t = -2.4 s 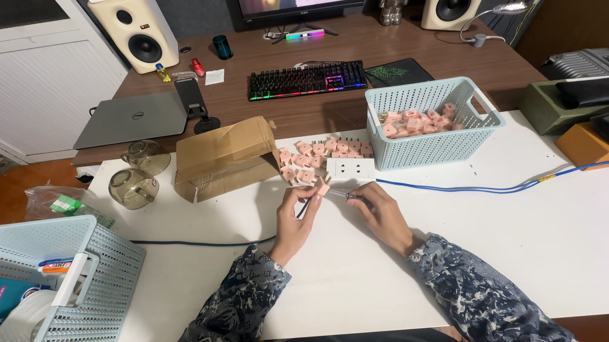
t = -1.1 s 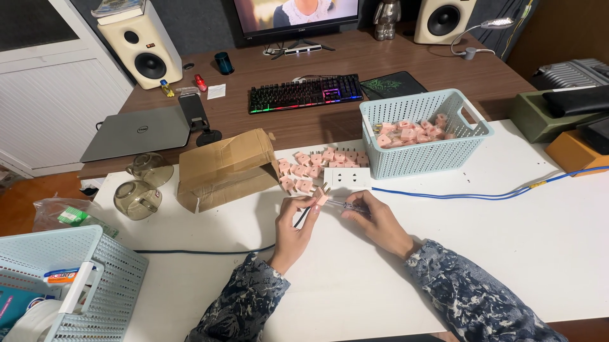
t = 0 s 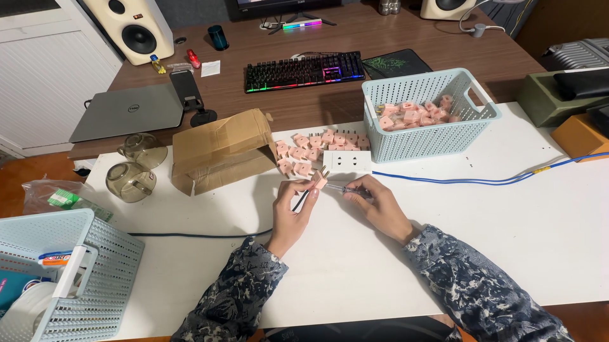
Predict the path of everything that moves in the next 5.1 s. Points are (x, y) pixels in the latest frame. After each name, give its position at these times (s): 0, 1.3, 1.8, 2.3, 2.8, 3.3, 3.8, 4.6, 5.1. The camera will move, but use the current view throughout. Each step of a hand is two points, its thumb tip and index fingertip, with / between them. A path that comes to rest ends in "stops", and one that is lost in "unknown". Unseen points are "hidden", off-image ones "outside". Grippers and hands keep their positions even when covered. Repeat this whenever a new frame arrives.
pink plug with blue cord: (319, 181) (317, 179) (316, 185) (309, 176) (315, 179) (316, 178) (318, 186) (338, 197) (338, 198)
white power socket box: (347, 161) (347, 161) (347, 161) (347, 161) (347, 161) (344, 160) (348, 201) (348, 208) (346, 212)
left hand: (316, 192)/(312, 185) (311, 188)/(309, 182) (308, 191)/(309, 187) (304, 186)/(305, 179) (308, 187)/(312, 183) (307, 187)/(310, 184) (306, 190)/(316, 186) (340, 200)/(343, 203) (340, 207)/(329, 191)
right hand: (345, 195)/(344, 188) (342, 197)/(341, 195) (343, 196)/(339, 208) (341, 195)/(343, 186) (349, 194)/(346, 186) (339, 176)/(343, 152) (346, 218)/(349, 186) (341, 225)/(342, 187) (338, 226)/(342, 202)

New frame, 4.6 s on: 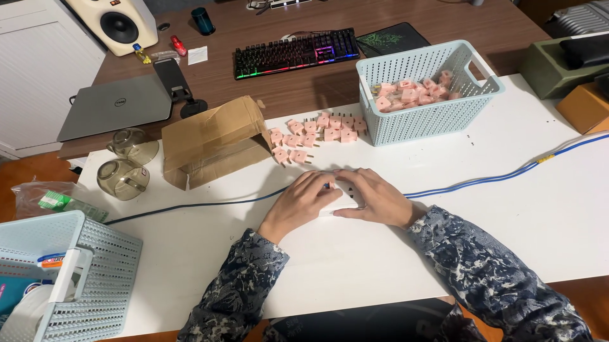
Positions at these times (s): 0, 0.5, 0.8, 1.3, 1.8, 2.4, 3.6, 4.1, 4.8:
left hand: (334, 188)/(337, 192) (335, 195)/(323, 180) (338, 197)/(325, 184) (336, 217)/(325, 180) stops
right hand: (336, 213)/(336, 175) (334, 214)/(336, 190) (336, 214)/(338, 191) (341, 218)/(337, 175) (341, 217)/(335, 181) stops

